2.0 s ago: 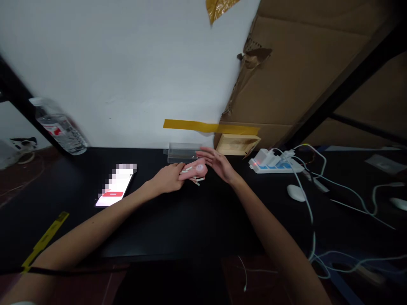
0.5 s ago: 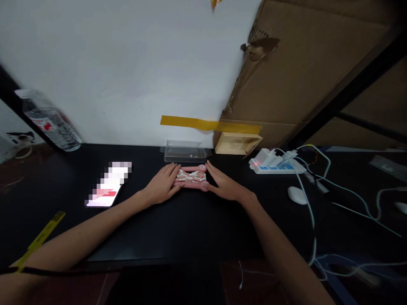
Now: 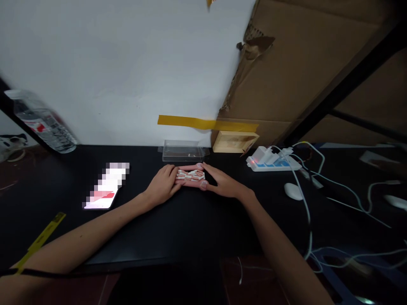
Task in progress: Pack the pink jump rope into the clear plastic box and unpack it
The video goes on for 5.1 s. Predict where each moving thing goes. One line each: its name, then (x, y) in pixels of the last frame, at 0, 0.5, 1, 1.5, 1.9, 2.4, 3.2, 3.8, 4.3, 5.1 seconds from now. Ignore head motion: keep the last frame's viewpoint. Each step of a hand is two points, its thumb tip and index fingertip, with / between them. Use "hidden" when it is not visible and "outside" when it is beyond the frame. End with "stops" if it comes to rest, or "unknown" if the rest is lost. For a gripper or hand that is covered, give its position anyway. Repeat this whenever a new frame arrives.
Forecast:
pink beaded jump rope: (190, 176) (190, 176) (191, 176) (191, 175) (193, 176) (194, 177) (206, 174) (213, 173) (210, 177) (196, 173)
clear plastic box: (183, 151) (183, 151) (183, 151) (183, 151) (183, 151) (183, 151) (177, 155) (173, 159) (181, 173) (181, 172)
left hand: (183, 181)/(182, 171) (182, 183)/(182, 167) (181, 181)/(182, 166) (183, 184)/(180, 165) (187, 183)/(184, 165) (183, 171)/(183, 161) (179, 163)/(177, 152) (168, 159)/(167, 151) (178, 172)/(178, 166) (179, 175)/(180, 162)
right hand: (202, 185)/(200, 162) (202, 187)/(202, 162) (201, 182)/(201, 162) (202, 180)/(201, 163) (200, 183)/(198, 162) (196, 188)/(192, 169) (212, 184)/(204, 166) (219, 182)/(213, 166) (215, 183)/(210, 164) (205, 170)/(203, 159)

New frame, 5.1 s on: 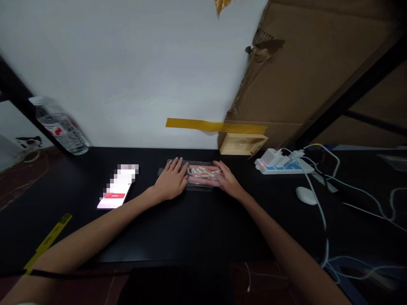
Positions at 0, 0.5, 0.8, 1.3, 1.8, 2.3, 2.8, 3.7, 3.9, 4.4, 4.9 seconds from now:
pink beaded jump rope: (204, 175) (206, 177) (204, 176) (201, 175) (196, 172) stops
left hand: (187, 177)/(188, 164) (186, 176)/(187, 163) (186, 177)/(188, 164) (186, 177)/(187, 164) (192, 178)/(191, 164) (191, 180)/(190, 164) (193, 185)/(189, 163) (193, 182)/(190, 157) (195, 185)/(191, 162) stops
right hand: (213, 172)/(210, 162) (229, 185)/(224, 164) (222, 188)/(218, 167) unknown

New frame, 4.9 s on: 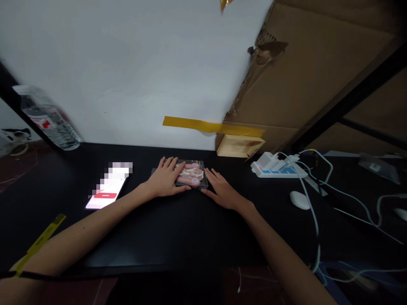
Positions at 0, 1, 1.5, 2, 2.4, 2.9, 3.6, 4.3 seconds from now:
clear plastic box: (183, 174) (183, 174) (194, 174) (195, 174) (195, 174) (195, 174) (195, 174) (187, 172)
left hand: (190, 188)/(186, 164) (181, 178)/(182, 166) (178, 175)/(180, 160) (177, 178)/(182, 165) (179, 180)/(182, 166) (180, 179)/(182, 168) (183, 176)/(184, 167) (185, 175)/(183, 164)
right hand: (201, 191)/(203, 169) (208, 181)/(205, 172) (210, 183)/(207, 169) (211, 182)/(208, 168) (211, 183)/(208, 168) (211, 182)/(208, 168) (210, 183)/(210, 166) (210, 182)/(206, 173)

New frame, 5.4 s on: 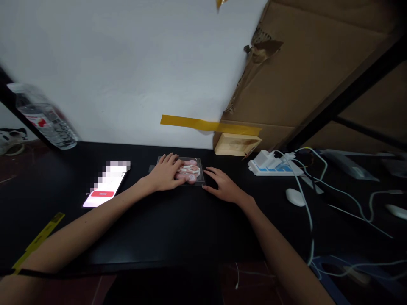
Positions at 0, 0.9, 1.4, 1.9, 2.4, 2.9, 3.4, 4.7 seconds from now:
pink beaded jump rope: (186, 171) (190, 174) (191, 177) (197, 176) (199, 175) (200, 176) (206, 174) (217, 170)
clear plastic box: (181, 171) (183, 173) (184, 175) (184, 174) (183, 172) (183, 173) (182, 172) (183, 162)
left hand: (187, 178)/(183, 164) (190, 185)/(190, 164) (191, 188)/(190, 166) (189, 186)/(190, 164) (187, 183)/(187, 162) (188, 185)/(188, 163) (187, 183)/(186, 162) (175, 169)/(176, 161)
right hand: (203, 187)/(203, 171) (203, 181)/(199, 171) (203, 179)/(201, 176) (214, 176)/(213, 174) (210, 185)/(207, 165) (205, 186)/(201, 168) (214, 183)/(210, 167) (218, 180)/(217, 164)

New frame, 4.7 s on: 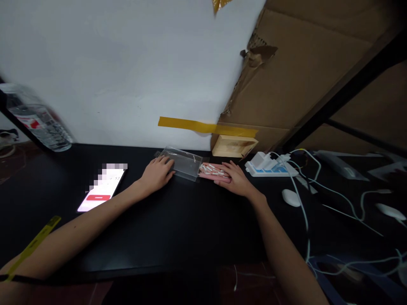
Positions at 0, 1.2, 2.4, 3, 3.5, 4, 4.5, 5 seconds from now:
pink beaded jump rope: (214, 172) (195, 181) (192, 180) (193, 181) (193, 181) (192, 180) (192, 173) (185, 180)
clear plastic box: (181, 164) (179, 155) stops
left hand: (173, 170)/(173, 163) (188, 188)/(190, 171) (185, 191)/(184, 171) (187, 193)/(188, 172) (187, 193)/(188, 172) (190, 191)/(189, 169) (187, 181)/(189, 172) (192, 181)/(200, 187)
right hand: (216, 182)/(214, 166) (197, 189)/(196, 167) (204, 193)/(202, 170) (203, 195)/(202, 169) (203, 194)/(202, 171) (203, 193)/(201, 172) (212, 173)/(203, 162) unknown

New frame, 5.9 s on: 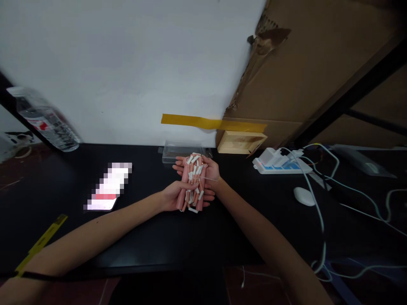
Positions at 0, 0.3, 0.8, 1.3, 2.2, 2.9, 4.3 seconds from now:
pink beaded jump rope: (193, 182) (192, 183) (192, 183) (192, 182) (188, 173) (194, 179) (196, 178)
left hand: (199, 185)/(209, 187) (197, 185)/(210, 190) (197, 185)/(210, 190) (197, 184)/(211, 189) (196, 177)/(198, 179) (196, 194)/(192, 169) (190, 188)/(188, 171)
right hand: (198, 154)/(178, 158) (201, 149)/(177, 159) (199, 150)/(176, 160) (202, 147)/(177, 160) (209, 143)/(186, 146) (203, 180)/(199, 164) (204, 188)/(204, 164)

